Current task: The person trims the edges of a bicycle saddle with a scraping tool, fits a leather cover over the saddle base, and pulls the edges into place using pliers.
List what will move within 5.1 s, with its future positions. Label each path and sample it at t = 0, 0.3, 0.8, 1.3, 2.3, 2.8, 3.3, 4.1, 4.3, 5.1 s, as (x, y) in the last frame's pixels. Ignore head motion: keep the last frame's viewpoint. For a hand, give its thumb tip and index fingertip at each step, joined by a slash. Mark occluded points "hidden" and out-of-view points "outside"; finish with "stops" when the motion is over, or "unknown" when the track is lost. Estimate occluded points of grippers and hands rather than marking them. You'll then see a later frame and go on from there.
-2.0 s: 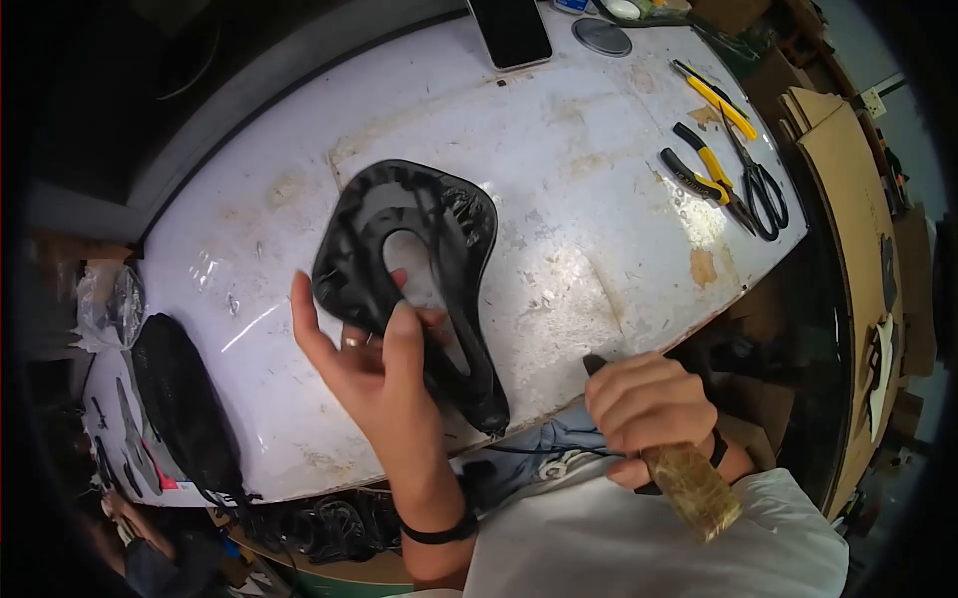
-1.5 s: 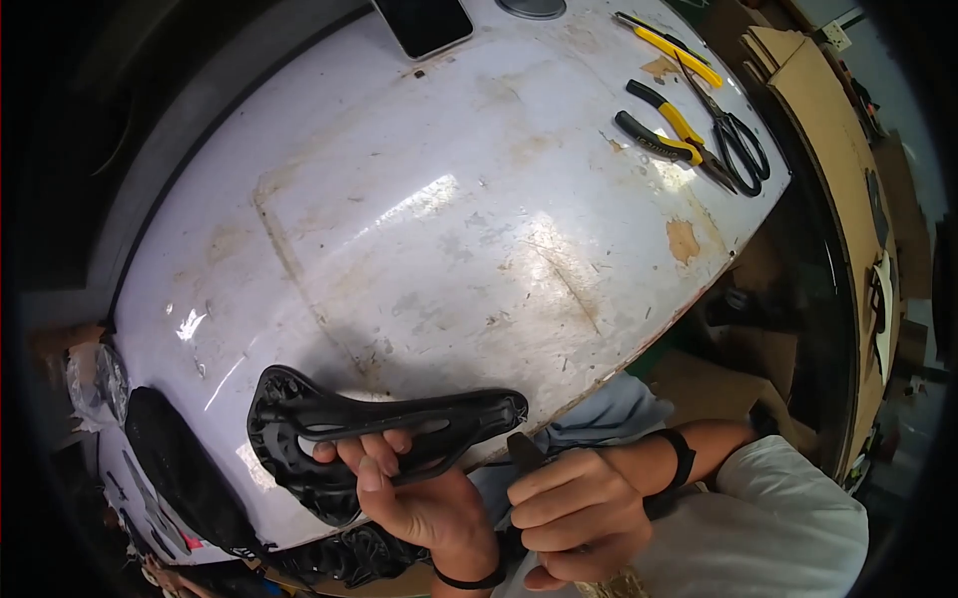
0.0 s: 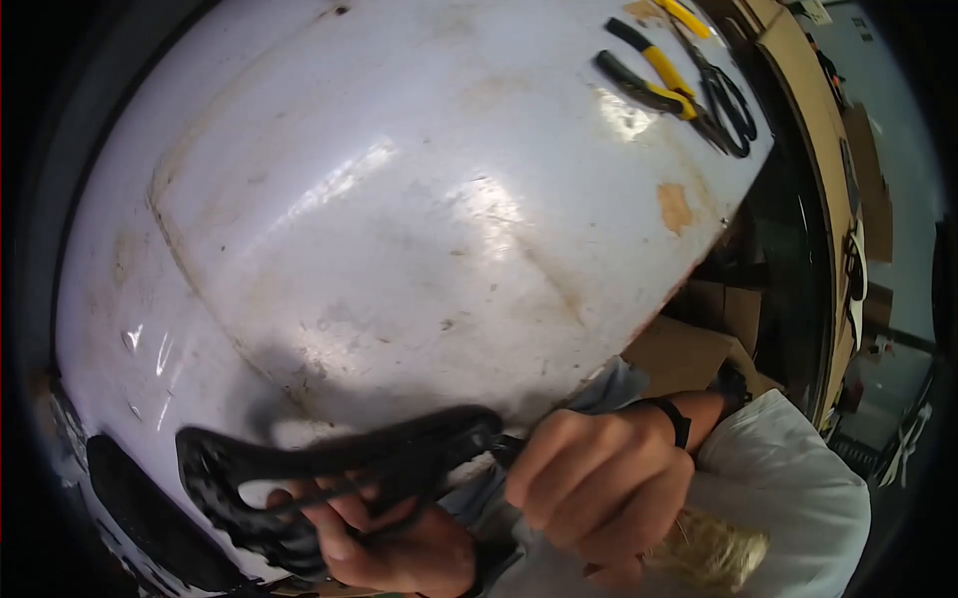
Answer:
black bicycle saddle: (329, 481) (332, 452) (317, 417) (338, 399) (351, 470) (324, 494) (301, 480) (315, 493) (346, 482) (365, 564)
tape-wrapped scraping tool: (636, 516) (651, 524) (642, 498) (625, 504) (686, 439) (702, 473) (470, 202) stops
left hand: (306, 507)/(312, 525) (286, 480)/(268, 452) (270, 437)/(263, 404) (269, 417)/(258, 371) (315, 507)/(325, 517) (325, 520)/(285, 499) outside/(291, 573) (237, 483)/(229, 449) (252, 494)/(240, 453) (400, 586)/(379, 581)
right hand: (602, 572)/(595, 536) (681, 589)/(628, 574) outside/(581, 572) (618, 567)/(605, 522) (704, 468)/(656, 458) (694, 573)/(664, 518) (492, 532)/(442, 495) (470, 515)/(412, 458) (546, 488)/(498, 456) outside

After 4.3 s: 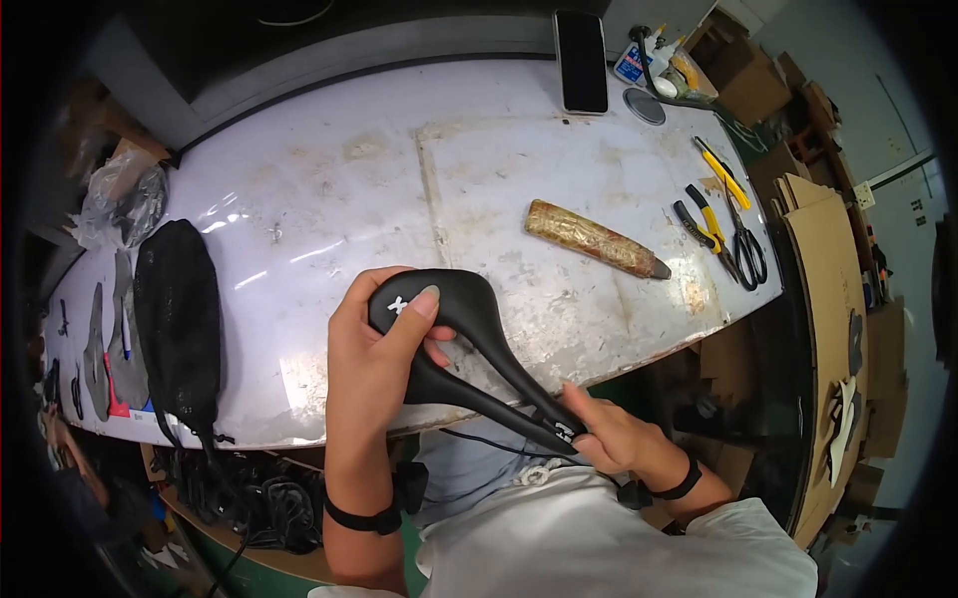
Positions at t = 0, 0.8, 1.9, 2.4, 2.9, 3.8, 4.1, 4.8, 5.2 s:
black bicycle saddle: (464, 347) (321, 509) hidden hidden hidden hidden hidden hidden hidden
black leather saddle cover: hidden hidden (886, 347) hidden hidden (495, 362) (494, 381) (512, 402) (497, 398)
left hand: (435, 291)/(424, 279) (343, 544)/(325, 531) unknown
right hand: (569, 444)/(559, 385) (576, 532)/(528, 482) unknown

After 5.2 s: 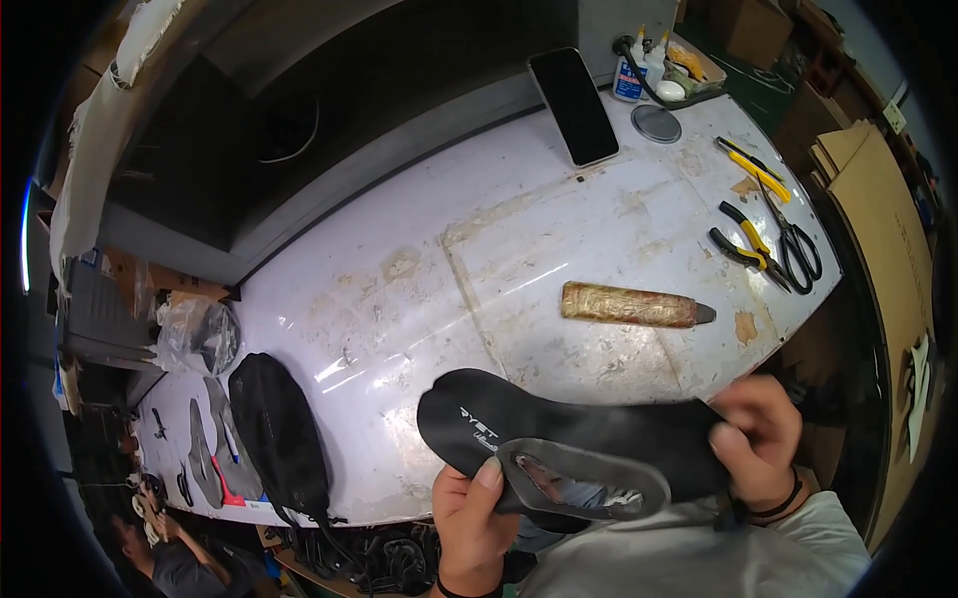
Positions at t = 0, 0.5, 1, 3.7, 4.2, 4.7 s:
black leather saddle cover: (569, 456) (538, 481) (556, 488) hidden hidden hidden
left hand: (481, 459)/(509, 448) (547, 517)/(561, 500) (536, 516)/(564, 491) unknown
right hand: (715, 428)/(726, 390) (593, 502)/(622, 484) (626, 517)/(632, 519) unknown

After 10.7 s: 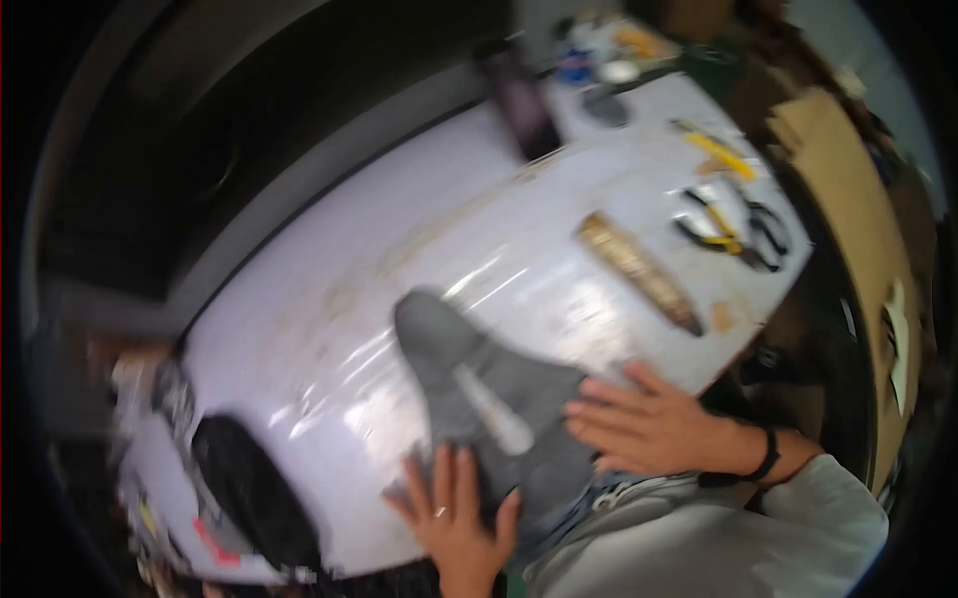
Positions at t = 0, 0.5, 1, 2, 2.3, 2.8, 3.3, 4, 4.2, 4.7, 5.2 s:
black leather saddle cover: (494, 411) hidden hidden (507, 412) (507, 412) (507, 412) (507, 412) (507, 412) (507, 412) (474, 398) (471, 380)
white padded saddle base: hidden (907, 321) (879, 367) (552, 565) (564, 560) (574, 561) (571, 584) (581, 561) (550, 526) (552, 439) (468, 395)

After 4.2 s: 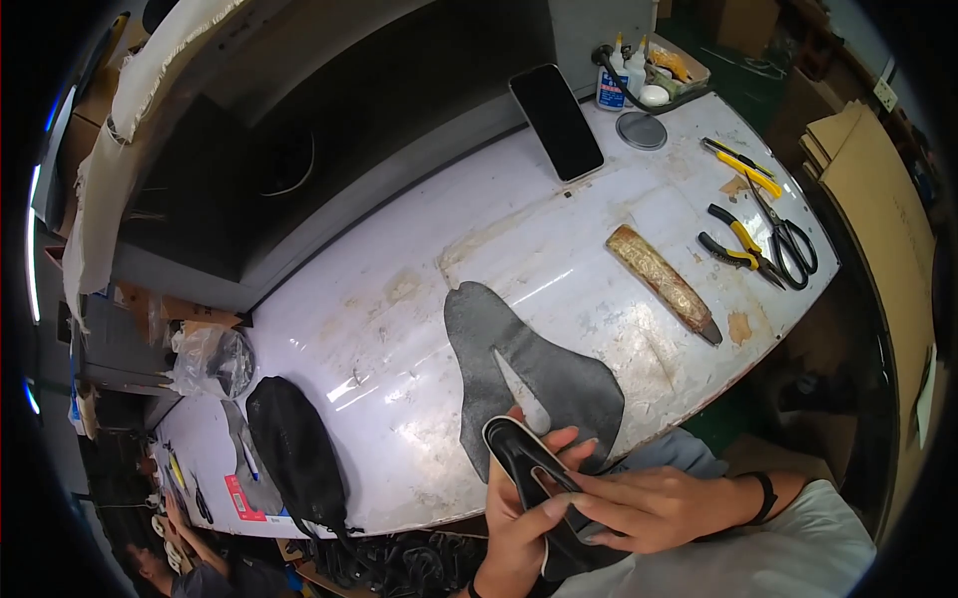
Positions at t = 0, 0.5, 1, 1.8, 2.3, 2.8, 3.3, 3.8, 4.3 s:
black leather saddle cover: (524, 386) (503, 378) (501, 362) (498, 352) (498, 364) (512, 389) (513, 389) (514, 389) (498, 363)
white padded saddle base: (546, 490) (559, 414) (496, 372) (498, 368) (497, 372) (495, 382) (497, 379) (499, 381) (489, 367)
left hand: (564, 498)/(518, 415) (489, 438)/(468, 395) (494, 422)/(484, 389) (487, 414)/(484, 391) (527, 515)/(522, 505) (590, 495)/(591, 478) (592, 495)/(592, 478) (589, 498)/(589, 481) (494, 400)/(445, 352)
right hand: (596, 532)/(578, 496) (603, 454)/(583, 398) (541, 418)/(512, 355) (540, 422)/(515, 355) (544, 410)/(515, 350) (538, 413)/(504, 351) (542, 410)/(508, 357) (544, 411)/(508, 358) (537, 409)/(509, 357)

